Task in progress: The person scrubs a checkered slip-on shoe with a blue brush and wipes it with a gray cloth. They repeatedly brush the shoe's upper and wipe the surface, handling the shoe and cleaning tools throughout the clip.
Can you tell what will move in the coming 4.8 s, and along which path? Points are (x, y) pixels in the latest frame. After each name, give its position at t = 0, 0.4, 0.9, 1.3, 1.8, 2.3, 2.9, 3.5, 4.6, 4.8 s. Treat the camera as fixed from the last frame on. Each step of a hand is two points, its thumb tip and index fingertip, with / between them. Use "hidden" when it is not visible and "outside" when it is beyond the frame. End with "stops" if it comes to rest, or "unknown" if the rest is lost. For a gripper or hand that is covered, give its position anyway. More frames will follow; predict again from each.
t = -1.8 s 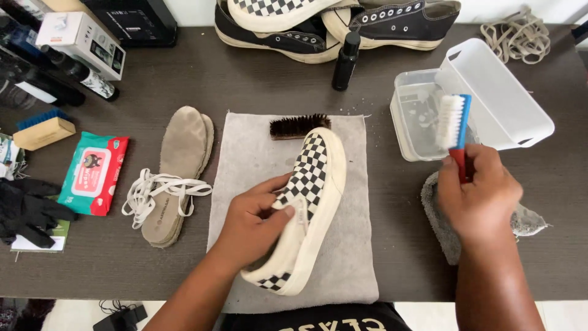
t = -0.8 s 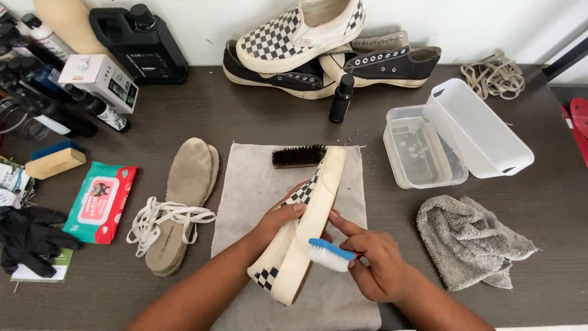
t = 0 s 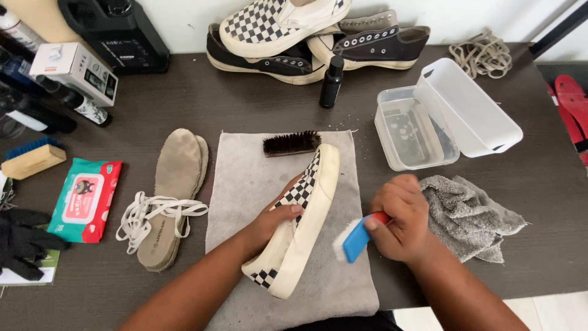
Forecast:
checkered slip-on shoe: (298, 222) (310, 231) (308, 238) (304, 240) (302, 235) (301, 237) (304, 238) (307, 238) (312, 242) (317, 237)
blue brush with white bristles: (358, 237) (362, 244) (364, 254) (364, 237) (339, 220) (339, 226) (338, 229) (346, 184) (346, 182) (342, 206)
left hand: (296, 209)/(312, 190) (282, 192)/(319, 182) (310, 201)/(332, 214) (310, 194)/(326, 207) (303, 192)/(324, 200) (304, 195)/(317, 205) (312, 194)/(326, 201) (312, 194)/(325, 204) (324, 193)/(323, 200) (318, 199)/(329, 203)
right hand: (367, 226)/(377, 219) (362, 222)/(389, 222) (368, 231)/(384, 226) (364, 213)/(384, 202) (332, 193)/(347, 188) (342, 186)/(351, 198) (337, 187)/(343, 195) (343, 148)/(353, 155) (338, 144)/(358, 154) (334, 169)/(345, 171)

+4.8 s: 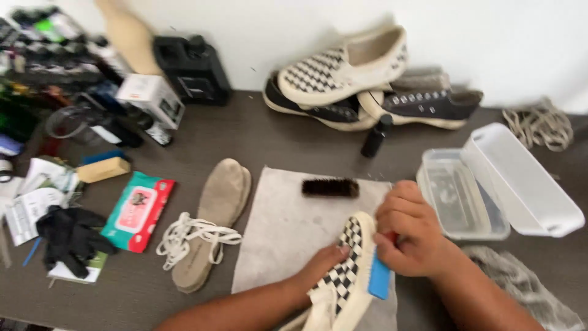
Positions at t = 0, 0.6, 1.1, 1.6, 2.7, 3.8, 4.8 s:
checkered slip-on shoe: (342, 287) (359, 235) (365, 239) (361, 247) (348, 270) (350, 274) (349, 278)
blue brush with white bristles: (379, 271) (395, 219) (388, 239) (387, 233) (375, 271) (379, 283) (383, 287)
left hand: (348, 247)/(358, 252) (355, 234)/(368, 241) (358, 234)/(370, 242) (357, 239)/(367, 242) (355, 247)/(364, 247) (356, 250)/(363, 250) (356, 251)/(366, 251)
right hand: (375, 232)/(385, 235) (400, 200)/(416, 211) (389, 212)/(393, 227) (386, 197)/(395, 206) (370, 234)/(376, 240) (372, 245)/(381, 252) (374, 251)/(384, 253)

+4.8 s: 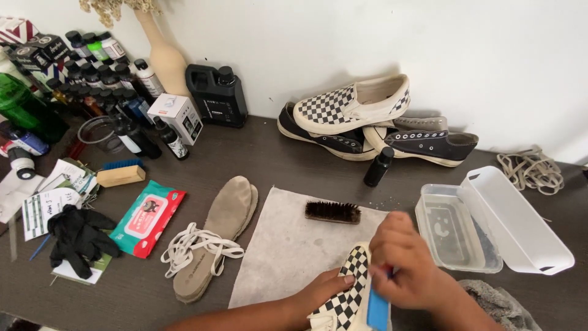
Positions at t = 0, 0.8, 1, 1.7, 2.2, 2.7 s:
checkered slip-on shoe: (345, 302) (336, 309) (333, 314) (330, 312) stops
blue brush with white bristles: (379, 305) (377, 293) (373, 289) (387, 312) (384, 308) (391, 299)
left hand: (354, 274)/(363, 277) (347, 276)/(357, 280) (346, 278)/(355, 278) (345, 276)/(357, 279) (340, 279)/(349, 285) (344, 281)/(353, 287)
right hand: (371, 269)/(380, 272) (379, 250)/(384, 261) (382, 249)/(384, 263) (395, 267)/(399, 285) (393, 271)/(393, 273) (413, 256)/(399, 249)

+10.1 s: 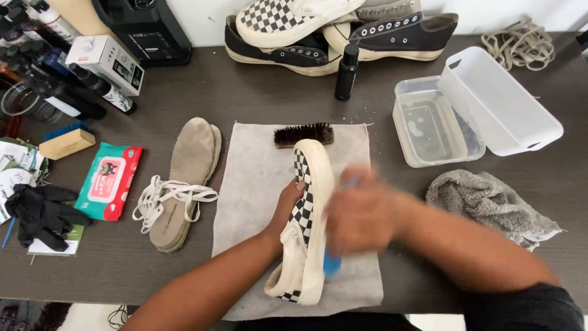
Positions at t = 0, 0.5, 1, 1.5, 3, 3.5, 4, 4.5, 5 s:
blue brush with white bristles: (332, 261) (336, 220) (326, 284) (336, 212) (340, 211) (326, 291) (334, 230) (317, 257) (322, 259)
right hand: (333, 233)/(338, 234) (337, 195)/(348, 194) (323, 241)/(330, 239) (352, 179)/(355, 189) (343, 189)/(352, 189) (350, 210)/(350, 221) (366, 172)/(350, 188) (322, 221)/(335, 222) (322, 227)/(333, 234)

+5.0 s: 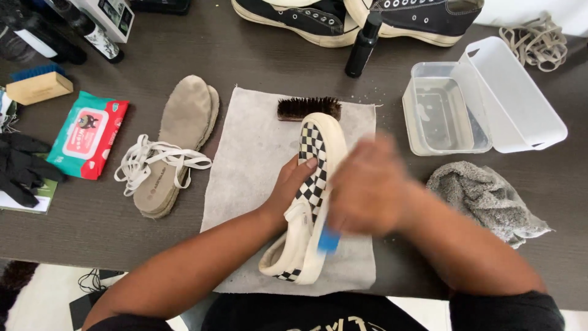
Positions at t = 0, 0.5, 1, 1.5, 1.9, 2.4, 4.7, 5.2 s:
blue brush with white bristles: (329, 237) (335, 195) (320, 265) (339, 193) (341, 188) (318, 258) (350, 198) (326, 235)
right hand: (333, 204)/(342, 212) (343, 158)/(352, 169) (320, 228)/(333, 228) (346, 158)/(358, 166) (338, 163)/(348, 172) (321, 217)/(335, 222) (406, 134)/(402, 146) (343, 197)/(347, 204)

